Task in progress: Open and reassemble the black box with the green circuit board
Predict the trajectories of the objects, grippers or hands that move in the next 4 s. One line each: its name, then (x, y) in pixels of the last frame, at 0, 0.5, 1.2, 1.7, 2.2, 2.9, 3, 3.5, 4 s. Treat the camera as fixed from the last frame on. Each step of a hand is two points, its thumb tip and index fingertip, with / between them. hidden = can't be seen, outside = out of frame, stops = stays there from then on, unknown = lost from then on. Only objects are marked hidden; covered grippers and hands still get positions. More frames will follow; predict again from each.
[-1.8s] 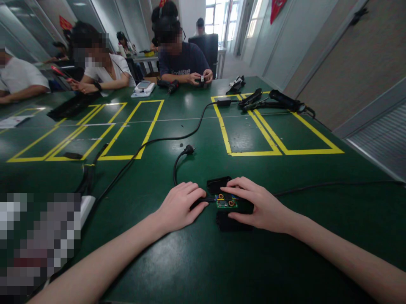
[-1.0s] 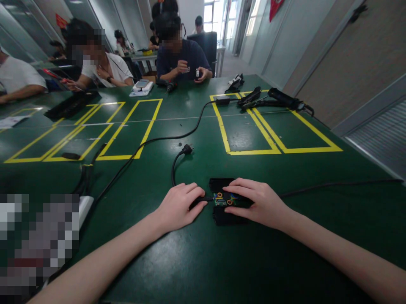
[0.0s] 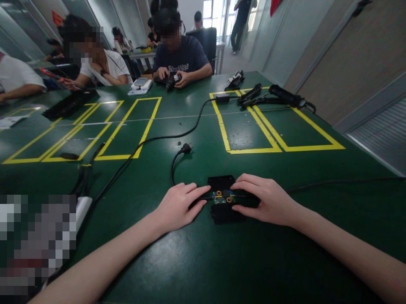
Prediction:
green circuit board with black power cord: (224, 198) (223, 196) (226, 212) stops
left hand: (204, 200)/(210, 189) (204, 197)/(204, 196) (203, 211)/(202, 214) (205, 212)/(204, 214) (206, 215)/(205, 216) (209, 216)/(206, 219) (210, 215)/(206, 218) (208, 214)/(206, 214) (208, 214)/(214, 212)
right hand: (234, 205)/(231, 192) (245, 195)/(247, 200) (249, 210)/(250, 215) (250, 211)/(252, 215) (248, 213)/(253, 218) (249, 213)/(248, 217) (247, 213)/(252, 219) (243, 207)/(258, 217) (243, 210)/(253, 213)

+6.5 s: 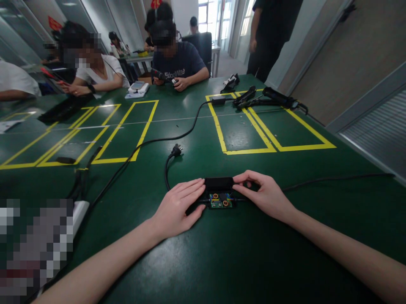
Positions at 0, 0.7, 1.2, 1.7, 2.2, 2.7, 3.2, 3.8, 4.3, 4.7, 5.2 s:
black plastic box cover: (219, 183) (219, 183) (219, 184) (220, 186) (221, 189) (221, 193) (222, 200) (223, 200) (223, 200) (223, 201) (222, 195)
left hand: (202, 205)/(212, 185) (201, 204)/(213, 187) (200, 201)/(213, 189) (200, 201)/(210, 193) (191, 194)/(204, 191) (193, 197)/(206, 190) (197, 201)/(209, 195) (209, 216)/(211, 195) (206, 208)/(211, 199) (212, 214)/(211, 206) (212, 206)/(211, 199)
right hand: (231, 183)/(233, 185) (231, 184)/(236, 188) (235, 182)/(237, 190) (239, 177)/(236, 182) (239, 177)/(235, 184) (240, 177)/(237, 186) (238, 184)/(240, 192) (236, 195)/(237, 197) (243, 193)/(236, 197) (240, 197)/(233, 199) (238, 203)/(227, 197)

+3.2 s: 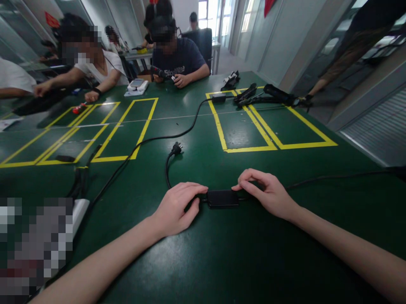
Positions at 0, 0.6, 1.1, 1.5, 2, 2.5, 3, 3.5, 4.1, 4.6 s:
left hand: (197, 199)/(209, 193) (209, 213)/(212, 193) (206, 206)/(211, 197) (212, 212)/(211, 204) (213, 204)/(211, 197) (213, 205)/(214, 190) (216, 209)/(214, 194) (219, 214)/(220, 196) (219, 212)/(217, 186) (217, 209)/(212, 193)
right hand: (239, 182)/(240, 190) (237, 193)/(238, 195) (243, 191)/(236, 195) (240, 195)/(233, 197) (238, 201)/(227, 195) (233, 199)/(226, 196) (228, 206)/(223, 200) (226, 213)/(221, 204) (228, 211)/(219, 198) (224, 212)/(220, 205)

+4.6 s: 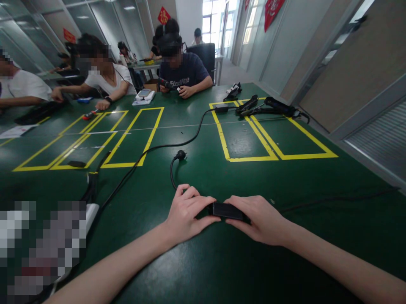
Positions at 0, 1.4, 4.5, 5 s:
black plastic box base: (227, 215) (228, 216) hidden (324, 159)
black plastic box cover: (227, 209) (228, 209) hidden (312, 153)
left hand: (220, 217)/(216, 201) (222, 219)/(216, 203) (210, 210)/(216, 207) (210, 210)/(216, 208)

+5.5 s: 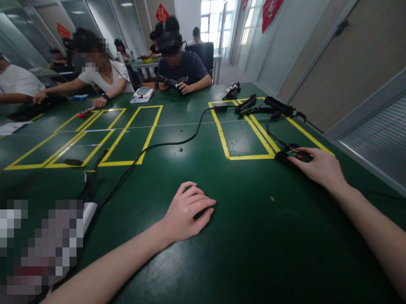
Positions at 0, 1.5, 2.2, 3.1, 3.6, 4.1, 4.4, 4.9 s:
green circuit board with black power cord: hidden (235, 218) (232, 209) (230, 205) (229, 203) (232, 210) (236, 221) (232, 214)
black plastic box base: hidden (241, 236) (241, 230) (237, 224) (236, 223) (236, 223) (236, 223) (233, 218)
black plastic box cover: hidden (222, 200) (223, 193) (223, 189) stops
left hand: (211, 208)/(218, 206) (216, 212)/(215, 210) (214, 209)/(213, 206) (212, 206)/(212, 205) (212, 205)/(212, 203) (211, 210)/(212, 209) (213, 221)/(214, 221) (212, 216)/(213, 215)

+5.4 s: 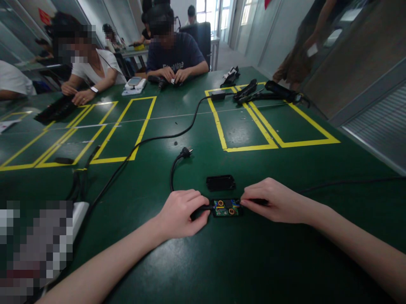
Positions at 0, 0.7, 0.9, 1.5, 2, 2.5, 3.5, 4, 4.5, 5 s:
black plastic box cover: (221, 182) (221, 182) (221, 182) (220, 187) (224, 189) (226, 191) (226, 206) stops
left hand: (207, 210)/(207, 209) (209, 208)/(212, 208) (209, 208)/(210, 212) (217, 221)/(211, 180) (214, 220)/(216, 177) (214, 219)/(218, 180) (215, 218)/(215, 205) (216, 217)/(214, 205) (216, 215)/(221, 199) (218, 217)/(219, 201)
right hand: (241, 203)/(249, 213) (241, 203)/(247, 210) (240, 203)/(247, 209) (230, 190)/(230, 183) (231, 193)/(230, 186) (234, 195)/(232, 188) (238, 215)/(244, 209) (240, 225)/(228, 204) (235, 215)/(223, 204) (229, 216)/(226, 208)

